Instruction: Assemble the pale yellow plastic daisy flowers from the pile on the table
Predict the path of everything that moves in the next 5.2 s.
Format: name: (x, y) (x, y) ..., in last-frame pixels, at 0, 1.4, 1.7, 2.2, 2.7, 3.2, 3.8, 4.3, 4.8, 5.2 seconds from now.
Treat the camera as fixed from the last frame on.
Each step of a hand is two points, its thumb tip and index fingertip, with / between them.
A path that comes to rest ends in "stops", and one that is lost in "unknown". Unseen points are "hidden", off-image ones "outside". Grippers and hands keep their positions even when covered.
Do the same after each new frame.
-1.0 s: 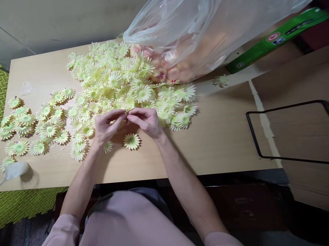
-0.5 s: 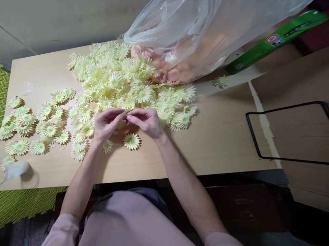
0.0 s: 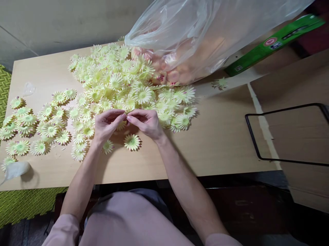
pale yellow daisy petal stack: (126, 115) (125, 114) (125, 115) (124, 114) (135, 116) (122, 112) stops
left hand: (127, 117)/(126, 113) (122, 114)/(120, 110) (121, 114)/(118, 111) (123, 115)/(123, 117) (105, 105)/(104, 111) (117, 112)/(116, 114) (123, 115)/(124, 113) stops
right hand: (127, 120)/(126, 119) (127, 116)/(127, 120) (128, 115)/(130, 120) (127, 115)/(129, 121) (142, 112)/(145, 120) (128, 117)/(127, 113) (123, 122)/(125, 118) stops

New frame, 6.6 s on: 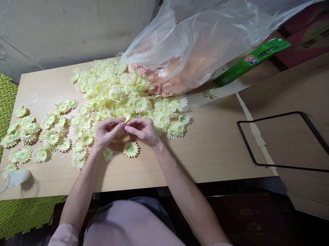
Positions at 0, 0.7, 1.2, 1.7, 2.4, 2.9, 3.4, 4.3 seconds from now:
pale yellow daisy petal stack: (126, 121) (125, 124) (124, 124) (125, 123) (123, 123) (121, 123) stops
left hand: (125, 126)/(125, 124) (126, 128)/(125, 122) (120, 122)/(121, 118) (124, 126)/(122, 122) (123, 122)/(121, 125) (115, 118)/(114, 124) (113, 115)/(112, 122) (113, 117)/(112, 120)

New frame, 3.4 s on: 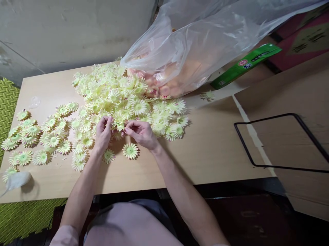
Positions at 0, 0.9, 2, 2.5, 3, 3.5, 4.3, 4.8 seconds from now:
pale yellow daisy petal stack: (119, 125) (118, 126) (118, 127) (126, 117) (125, 117) (119, 124) (124, 124) (123, 122)
left hand: (113, 118)/(112, 124) (112, 119)/(112, 122) (111, 119)/(111, 123) (101, 114)/(101, 119) (112, 118)/(108, 118) (117, 124)/(109, 118) (123, 127)/(122, 120) (123, 127)/(121, 121)
right hand: (124, 131)/(126, 133) (123, 131)/(126, 135) (125, 133)/(127, 138) (131, 126)/(130, 127) (130, 121)/(128, 124) (126, 125)/(124, 121) (124, 126)/(126, 123) (125, 128)/(123, 127)

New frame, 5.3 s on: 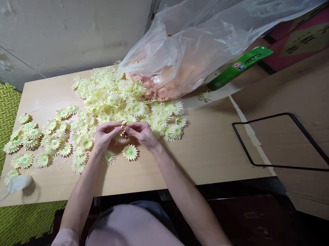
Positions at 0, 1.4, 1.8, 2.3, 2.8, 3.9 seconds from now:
pale yellow daisy petal stack: (123, 125) (153, 109) (153, 118) (153, 113) (139, 99) (123, 115)
left hand: (123, 129)/(122, 124) (174, 202)/(199, 201) (167, 201)/(189, 199) (176, 211)/(207, 233) (171, 193)/(192, 193) (121, 117)/(122, 112)
right hand: (125, 131)/(123, 130) (163, 117)/(161, 125) (161, 126)/(159, 129) (158, 121)/(157, 125) (147, 105)/(146, 111) (123, 119)/(122, 118)

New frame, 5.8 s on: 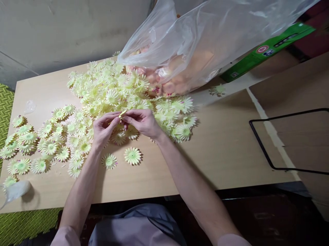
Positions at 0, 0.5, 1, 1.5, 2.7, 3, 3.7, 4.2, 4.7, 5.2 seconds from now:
left hand: (120, 120)/(121, 117) (119, 119)/(119, 117) (119, 120)/(118, 116) (120, 121)/(120, 116) (121, 120)/(121, 116) (121, 120)/(121, 117) (122, 122)/(121, 116) (123, 122)/(122, 117) (123, 122)/(122, 117) (126, 124)/(125, 119)

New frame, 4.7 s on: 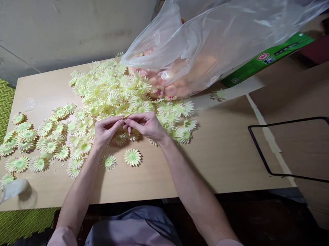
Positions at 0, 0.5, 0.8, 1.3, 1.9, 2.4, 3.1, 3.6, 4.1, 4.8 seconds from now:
left hand: (124, 123)/(124, 118) (127, 125)/(127, 120) (124, 122)/(126, 121) (121, 120)/(118, 115) (122, 122)/(120, 116) (122, 121)/(119, 116) (122, 122)/(120, 116) (127, 124)/(123, 118) (120, 120)/(117, 116) (121, 122)/(117, 117)

